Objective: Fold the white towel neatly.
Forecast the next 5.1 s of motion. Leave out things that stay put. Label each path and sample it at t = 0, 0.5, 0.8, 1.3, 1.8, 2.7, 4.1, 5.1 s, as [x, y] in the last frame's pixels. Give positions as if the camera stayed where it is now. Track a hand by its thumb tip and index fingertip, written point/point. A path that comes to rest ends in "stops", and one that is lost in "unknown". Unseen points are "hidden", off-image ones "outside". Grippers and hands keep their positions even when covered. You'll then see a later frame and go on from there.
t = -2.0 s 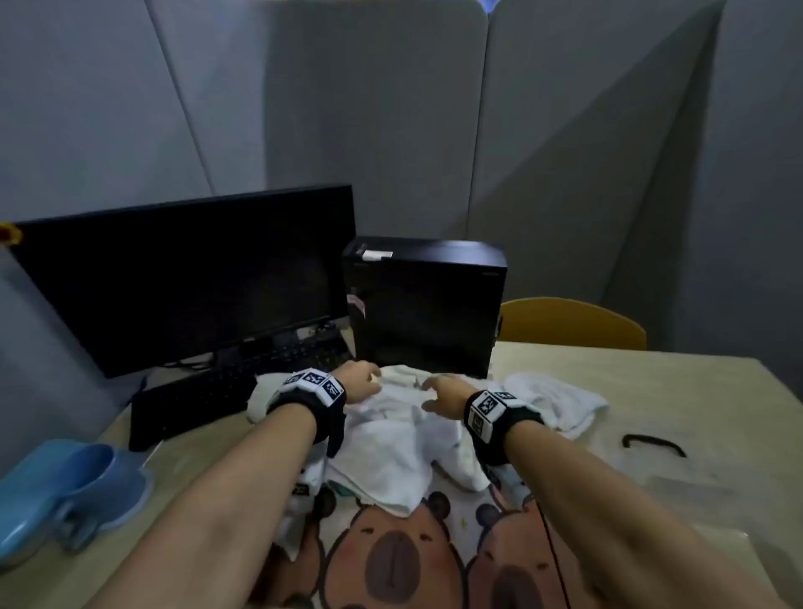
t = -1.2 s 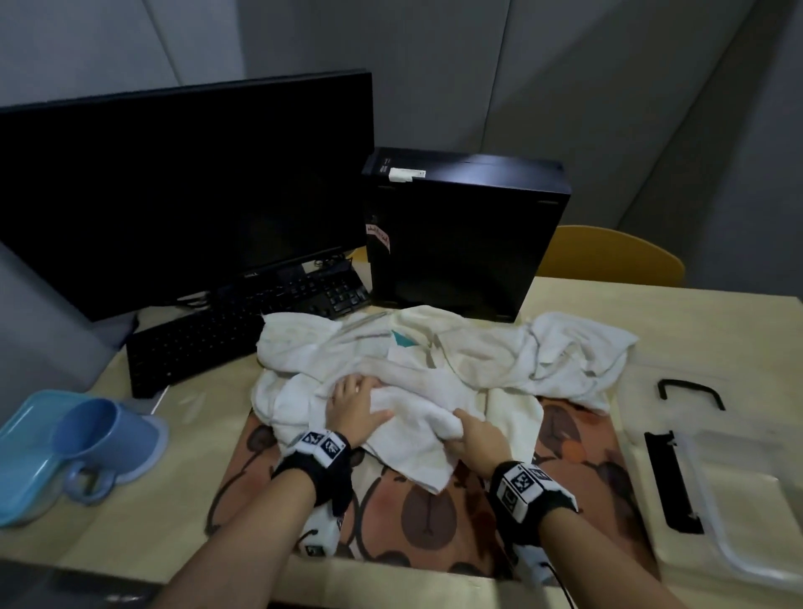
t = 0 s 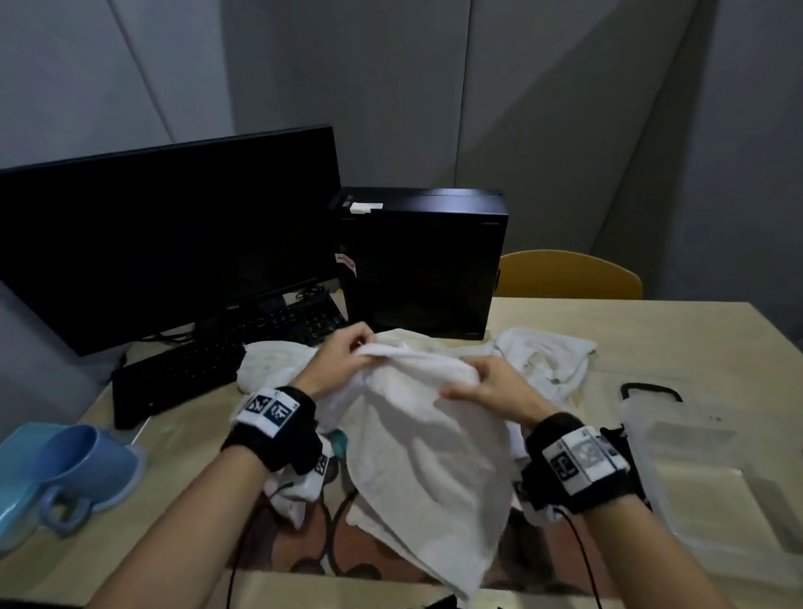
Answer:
white towel: [420, 452] [335, 351] [377, 339] [429, 348] [441, 361] [427, 377] [385, 311] [361, 413]
left hand: [385, 357]/[371, 352] [310, 222]/[314, 216] [354, 225]/[352, 217] [300, 254]/[307, 269] [344, 310]/[339, 311] [328, 250]/[349, 258] [321, 315]/[323, 309] [298, 381]/[307, 383]
right hand: [438, 390]/[443, 385] [458, 271]/[460, 256] [387, 317]/[394, 304] [471, 284]/[466, 278] [451, 237]/[453, 254] [410, 296]/[426, 270] [446, 326]/[441, 305] [415, 393]/[414, 398]

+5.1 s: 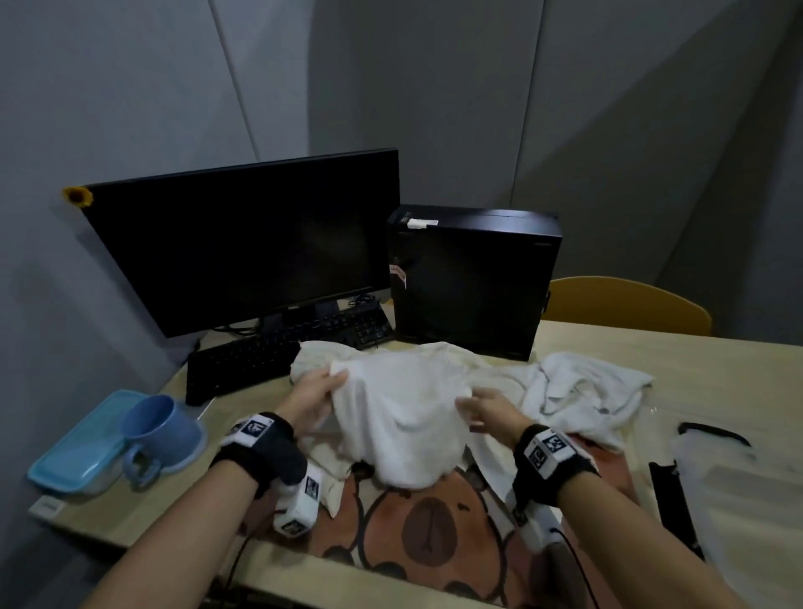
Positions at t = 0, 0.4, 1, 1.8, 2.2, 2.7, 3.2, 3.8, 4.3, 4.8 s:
white towel: [401, 414] [424, 278] [445, 309] [461, 340] [459, 232] [443, 446] [449, 426] [449, 414] [478, 374] [469, 367]
left hand: [347, 377]/[355, 380] [338, 237]/[327, 199] [323, 187]/[310, 144] [357, 231]/[352, 207] [323, 90]/[318, 100] [333, 500]/[341, 495] [368, 385]/[364, 393] [423, 357]/[420, 335] [500, 310]/[504, 310] [485, 252]/[503, 262]
right hand: [455, 403]/[454, 407] [550, 201]/[549, 187] [571, 177]/[573, 146] [572, 228]/[565, 208] [634, 77]/[626, 60] [589, 517]/[586, 524] [531, 359]/[536, 370] [497, 361]/[493, 360] [496, 301]/[496, 288] [479, 265]/[480, 256]

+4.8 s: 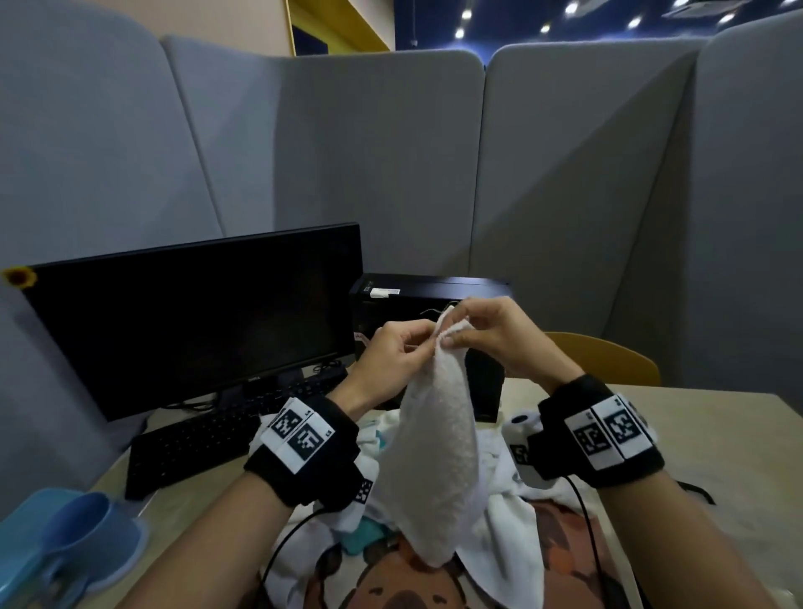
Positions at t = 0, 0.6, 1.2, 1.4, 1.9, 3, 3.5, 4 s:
white towel: [433, 450] [416, 408] [446, 481] [441, 581] [437, 573] [437, 517] [420, 583] [426, 572]
left hand: [442, 330]/[459, 340] [361, 304]/[372, 311] [397, 453]/[406, 447] [407, 581]/[411, 585] [385, 576]/[377, 553] [399, 503]/[382, 483] [416, 590]/[412, 535] [428, 473]/[427, 441]
right hand: [436, 344]/[437, 336] [483, 335]/[487, 336] [508, 476]/[512, 471] outside [494, 586]/[513, 548] [471, 504]/[488, 496] [433, 572]/[454, 565] [456, 484]/[449, 481]

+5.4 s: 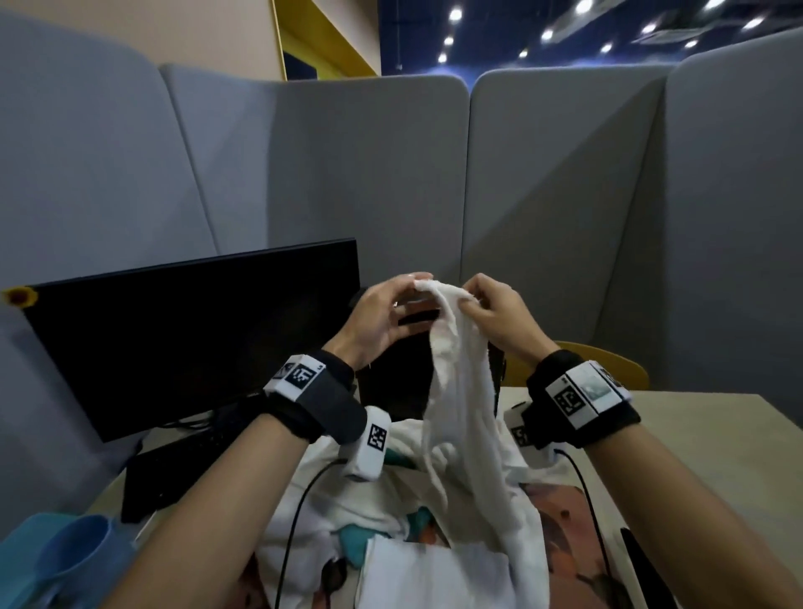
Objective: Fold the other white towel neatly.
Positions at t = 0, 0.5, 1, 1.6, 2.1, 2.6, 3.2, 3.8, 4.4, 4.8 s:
white towel: [462, 402] [448, 377] [433, 404] [424, 419] [419, 389] [407, 426] [410, 415] [463, 394] [431, 413] [431, 418]
left hand: [420, 281]/[435, 280] [388, 277]/[394, 289] [324, 350]/[321, 340] [395, 335]/[401, 325] [419, 355]/[419, 350] [417, 320]/[414, 331] [405, 310]/[403, 314] [402, 315]/[409, 315] [374, 348]/[376, 324] [425, 377]/[419, 383]
right hand: [462, 297]/[463, 304] [491, 330]/[483, 326] [516, 376]/[519, 379] [451, 348]/[432, 331] [488, 296]/[473, 288] [399, 409]/[417, 323] [408, 378]/[413, 381] [456, 316]/[450, 331] [500, 284]/[487, 291] [475, 304]/[474, 280]

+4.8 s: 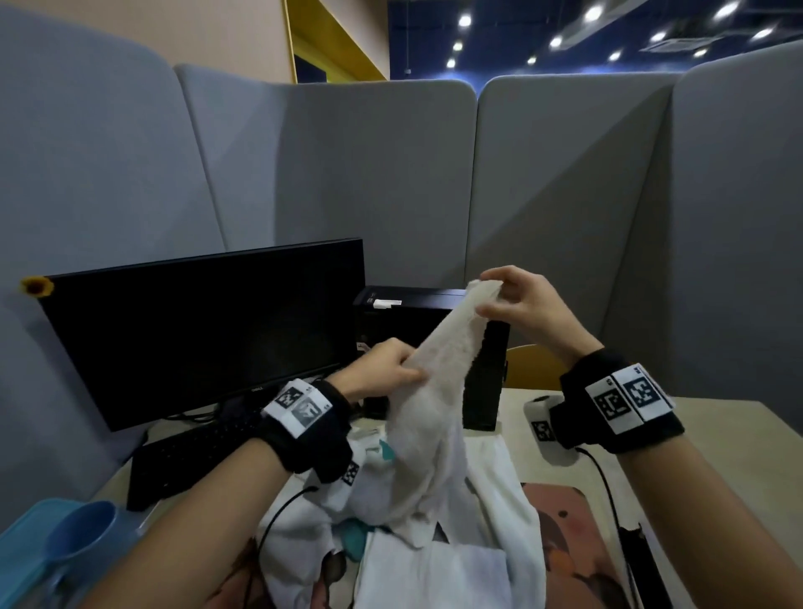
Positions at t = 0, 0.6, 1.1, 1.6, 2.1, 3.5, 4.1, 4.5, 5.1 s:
white towel: [433, 414] [426, 437] [423, 415] [436, 420] [435, 452] [426, 377] [411, 290] [399, 412] [382, 537]
left hand: [428, 373]/[421, 379] [405, 383]/[398, 383] [349, 314]/[353, 328] [356, 325]/[354, 318] [430, 343]/[434, 332] [359, 331]/[363, 347] [341, 195]/[344, 193] [343, 368]/[359, 376] [368, 536]/[365, 528]
right hand: [478, 302]/[478, 278] [461, 328]/[462, 350] [494, 320]/[493, 334] [507, 331]/[507, 339] [427, 362]/[430, 364] [536, 236]/[522, 243] [575, 146]/[556, 175] [470, 335]/[449, 366] [415, 533]/[416, 543]

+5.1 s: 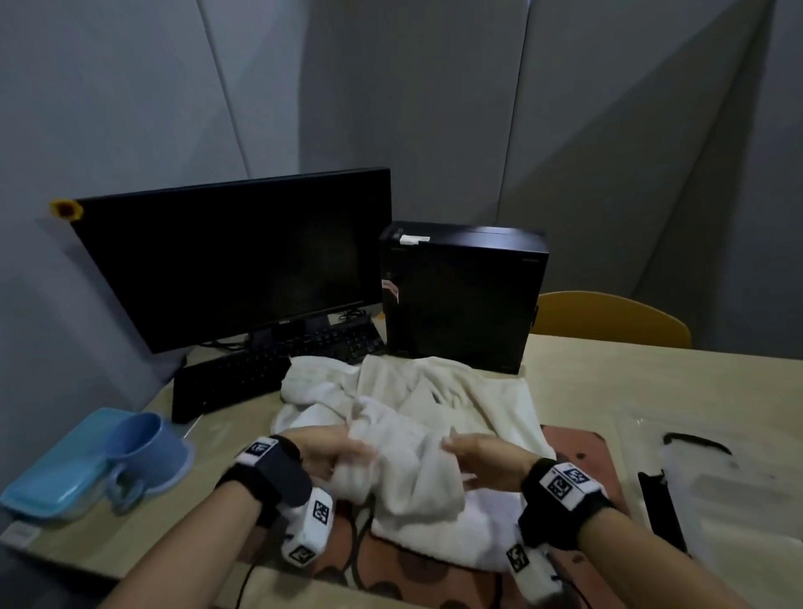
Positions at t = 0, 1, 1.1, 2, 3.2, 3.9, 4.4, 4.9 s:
white towel: [401, 462] [452, 272] [462, 285] [451, 273] [460, 327] [459, 443] [450, 445] [470, 440]
left hand: [388, 460]/[386, 453] [336, 114]/[327, 87] [332, 124]/[323, 99] [333, 136]/[330, 111] [352, 264]/[342, 288] [380, 358]/[381, 355] [418, 380]/[416, 354] [494, 404]/[499, 394]
right hand: [433, 461]/[434, 470] [605, 103]/[589, 104] [607, 115]/[616, 125] [603, 158]/[606, 135] [573, 283]/[580, 293] [551, 398]/[556, 404] [512, 410]/[524, 421] [498, 383]/[504, 362]

